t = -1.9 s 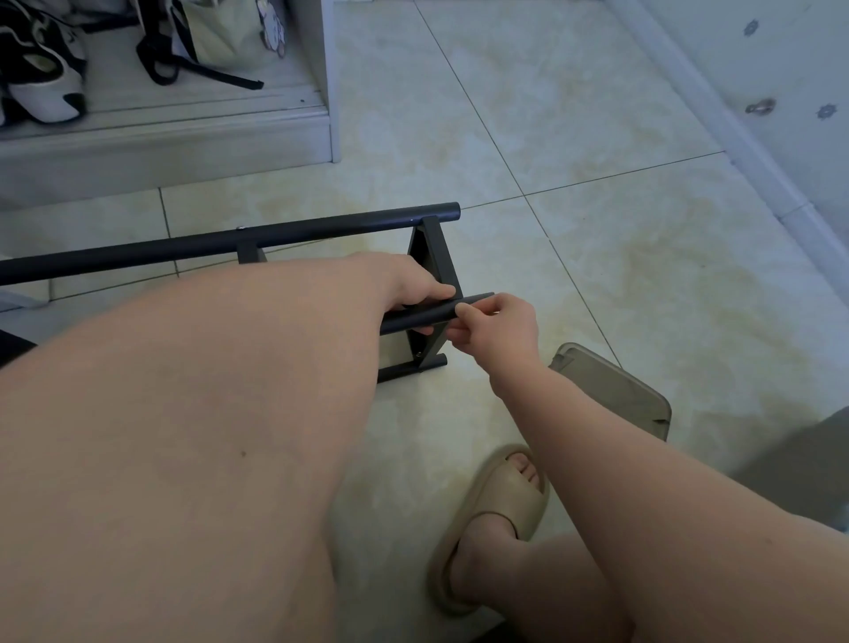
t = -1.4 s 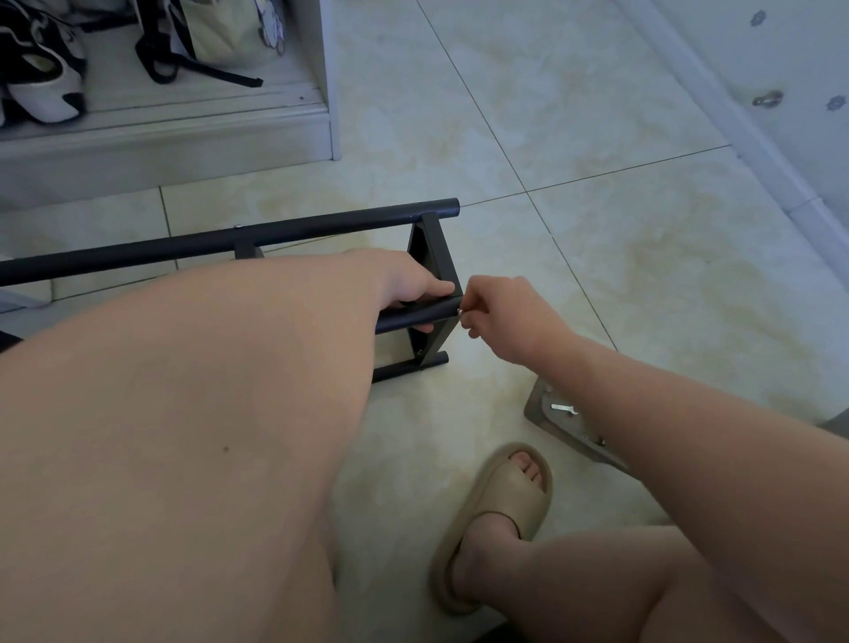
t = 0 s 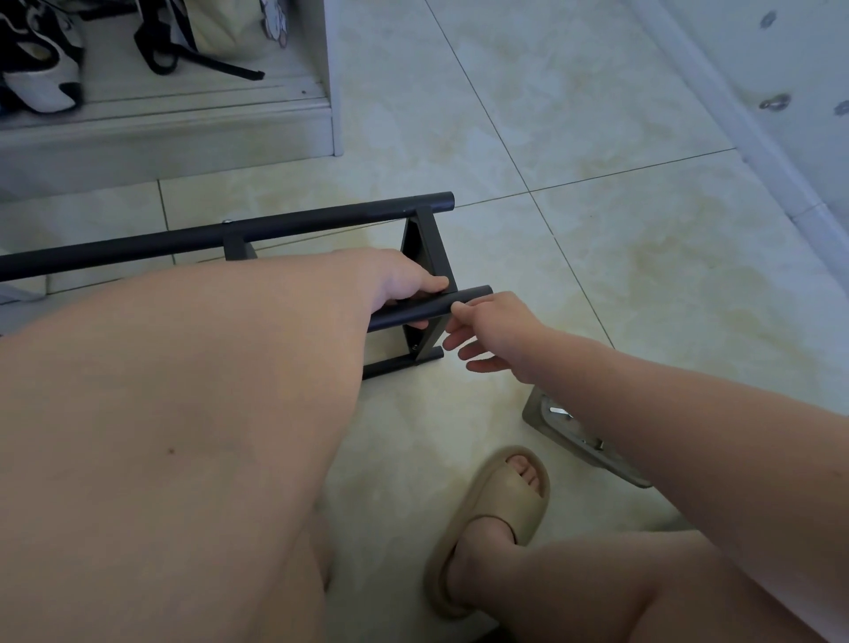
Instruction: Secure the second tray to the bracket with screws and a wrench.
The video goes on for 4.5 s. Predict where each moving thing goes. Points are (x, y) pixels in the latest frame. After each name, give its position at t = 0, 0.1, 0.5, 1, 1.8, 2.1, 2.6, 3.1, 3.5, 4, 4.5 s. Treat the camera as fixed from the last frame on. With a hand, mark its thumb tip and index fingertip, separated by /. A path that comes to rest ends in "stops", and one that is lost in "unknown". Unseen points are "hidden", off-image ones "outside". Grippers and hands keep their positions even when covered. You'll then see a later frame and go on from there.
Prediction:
black metal rack with triangular trays: (239, 248) (237, 249) (238, 249) (227, 249) (240, 280) (240, 280) (240, 280) (240, 280) (240, 280) (240, 280) (242, 271)
small silver nut: hidden hidden hidden hidden hidden hidden hidden hidden (650, 379) (505, 331) hidden
left hand: (449, 282)/(437, 304) (447, 287)/(440, 305) (443, 291)/(441, 303) (435, 296)/(433, 319) (617, 369)/(615, 302) (581, 376)/(591, 332) (552, 391)/(542, 390) (553, 390)/(537, 389) (585, 334)/(562, 357) (528, 287)/(560, 331) (388, 330)/(360, 334)
right hand: (454, 306)/(448, 330) (453, 308)/(446, 333) (454, 308)/(454, 336) (441, 319)/(488, 308) (649, 375)/(679, 311) (614, 399)/(619, 361) (592, 447)/(583, 434) (585, 446)/(580, 434) (643, 378)/(639, 374) (557, 322)/(552, 298) (452, 309)/(453, 273)

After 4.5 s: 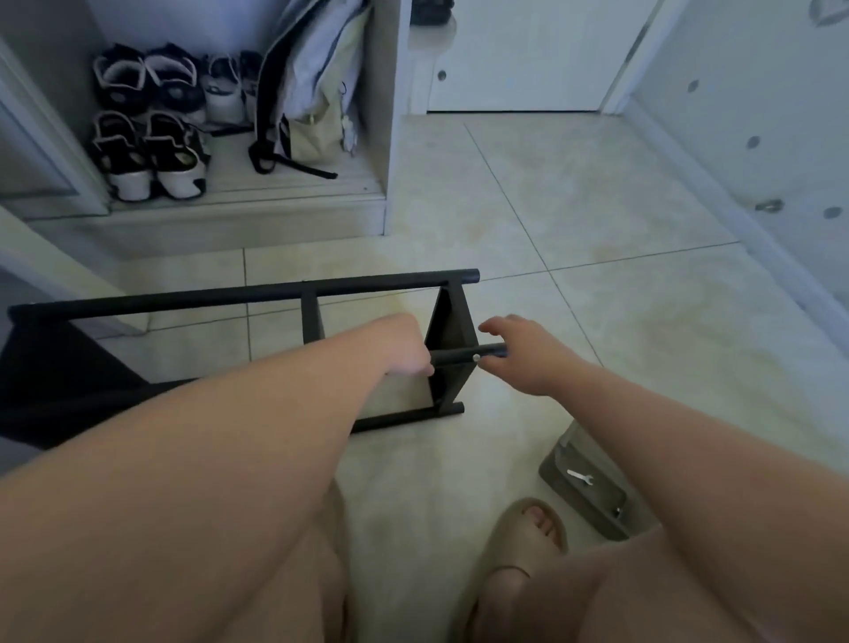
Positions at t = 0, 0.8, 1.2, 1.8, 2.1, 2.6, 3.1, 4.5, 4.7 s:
black metal rack with triangular trays: (312, 318) (325, 330) (341, 343) (349, 323) (341, 315) (345, 334) (340, 342) stops
small silver nut: hidden hidden hidden hidden (458, 397) (468, 401) (479, 406) hidden hidden
left hand: (429, 366)/(406, 368) (407, 429)/(405, 404) (400, 463)/(400, 434) (439, 416)/(434, 417) (427, 396)/(444, 407) (477, 410)/(473, 414) (482, 401)/(480, 410) (475, 444)/(480, 447) (474, 446)/(478, 444)
right hand: (480, 354)/(481, 327) (482, 434)/(508, 411) (476, 493)/(510, 472) (482, 476)/(491, 348) (479, 468)/(493, 349) (478, 465)/(493, 348) stops

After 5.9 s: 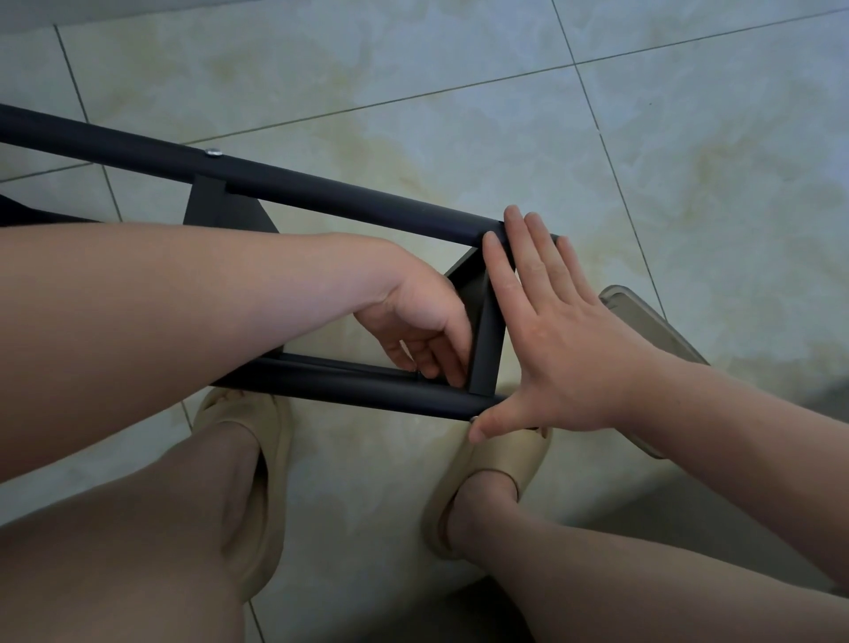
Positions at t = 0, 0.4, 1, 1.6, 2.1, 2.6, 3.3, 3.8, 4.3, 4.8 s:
black metal rack with triangular trays: (223, 209) (223, 210) (222, 208) (225, 214) (217, 206) (213, 204) (212, 204) (210, 203) stops

